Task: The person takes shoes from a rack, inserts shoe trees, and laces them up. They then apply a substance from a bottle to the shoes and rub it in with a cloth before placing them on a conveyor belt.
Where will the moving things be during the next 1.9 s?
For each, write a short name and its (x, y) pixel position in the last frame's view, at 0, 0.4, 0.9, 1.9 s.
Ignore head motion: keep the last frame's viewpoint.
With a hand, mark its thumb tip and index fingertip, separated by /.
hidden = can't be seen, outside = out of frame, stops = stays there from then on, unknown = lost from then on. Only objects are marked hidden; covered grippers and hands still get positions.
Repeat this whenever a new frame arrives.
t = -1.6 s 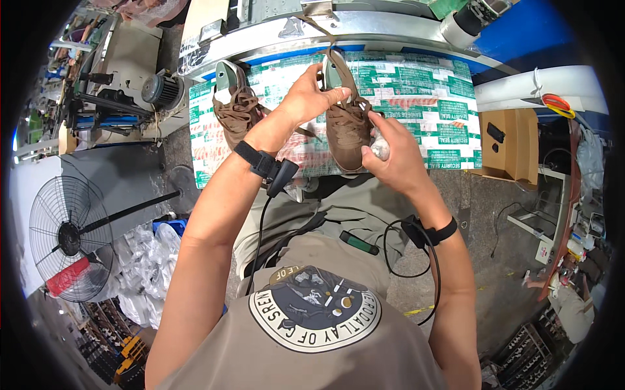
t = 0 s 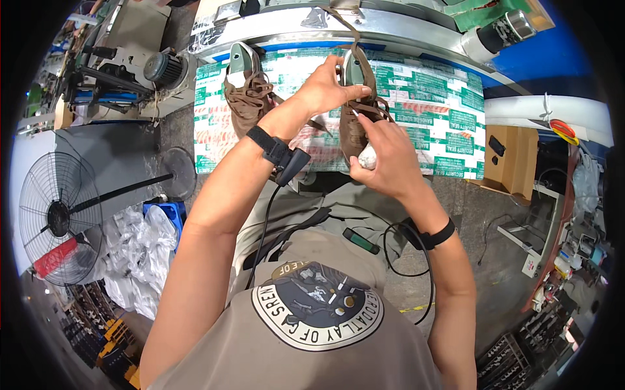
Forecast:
brown lace-up shoe with green last: (359, 112) (363, 113) (354, 110) outside
brown lace-up shoe with green last: (248, 95) (248, 95) (248, 95) (271, 93)
small white squeeze bottle: (368, 155) (375, 194) (413, 132) (350, 115)
left hand: (370, 93)/(347, 68) (372, 95)/(347, 68) (311, 147)/(310, 121) (280, 117)/(248, 87)
right hand: (356, 159)/(363, 118) (362, 201)/(368, 156) (408, 135)/(424, 107) outside

